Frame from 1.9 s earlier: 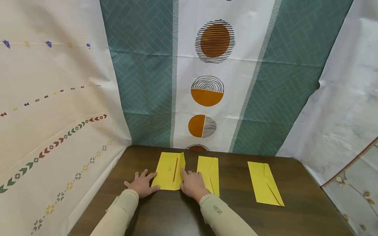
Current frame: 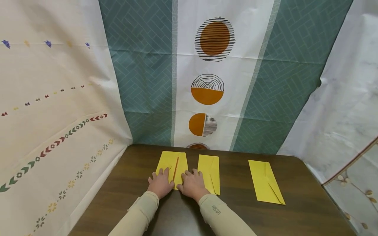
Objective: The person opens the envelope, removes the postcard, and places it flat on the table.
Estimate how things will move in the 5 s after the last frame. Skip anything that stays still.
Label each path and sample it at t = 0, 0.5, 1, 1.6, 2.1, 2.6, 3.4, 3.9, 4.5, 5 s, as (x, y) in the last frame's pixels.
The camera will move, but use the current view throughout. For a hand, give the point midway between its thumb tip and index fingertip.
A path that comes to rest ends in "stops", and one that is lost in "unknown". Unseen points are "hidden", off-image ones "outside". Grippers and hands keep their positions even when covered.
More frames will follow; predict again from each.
left hand: (168, 175) (167, 175) (166, 177) (166, 177) (166, 176) (167, 177) (168, 179) (170, 179) (172, 183) (172, 183)
right hand: (178, 181) (177, 176) (178, 170) (174, 171) (173, 172) (176, 173) (176, 176) (178, 176) (182, 176) (185, 177)

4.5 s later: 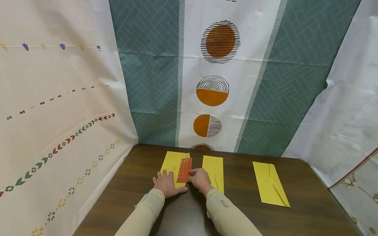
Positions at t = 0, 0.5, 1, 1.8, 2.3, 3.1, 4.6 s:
red-orange postcard: (184, 170) (185, 171) (189, 170) (193, 170) stops
left hand: (177, 183) (177, 183) (176, 181) (174, 179) (175, 179) (175, 178) (200, 199)
right hand: (186, 176) (189, 177) (194, 176) (199, 176) (194, 177) (208, 172) (224, 177)

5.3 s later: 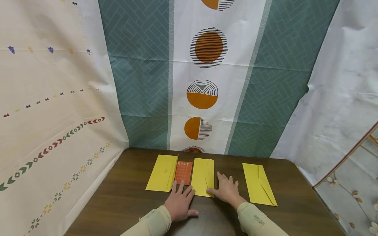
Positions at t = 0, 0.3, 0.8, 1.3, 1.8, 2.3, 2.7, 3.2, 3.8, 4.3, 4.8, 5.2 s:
right hand: (211, 182) (209, 182) (210, 183) (209, 183) (210, 182) (211, 182) (212, 181) (215, 180) (219, 183) (219, 187) stops

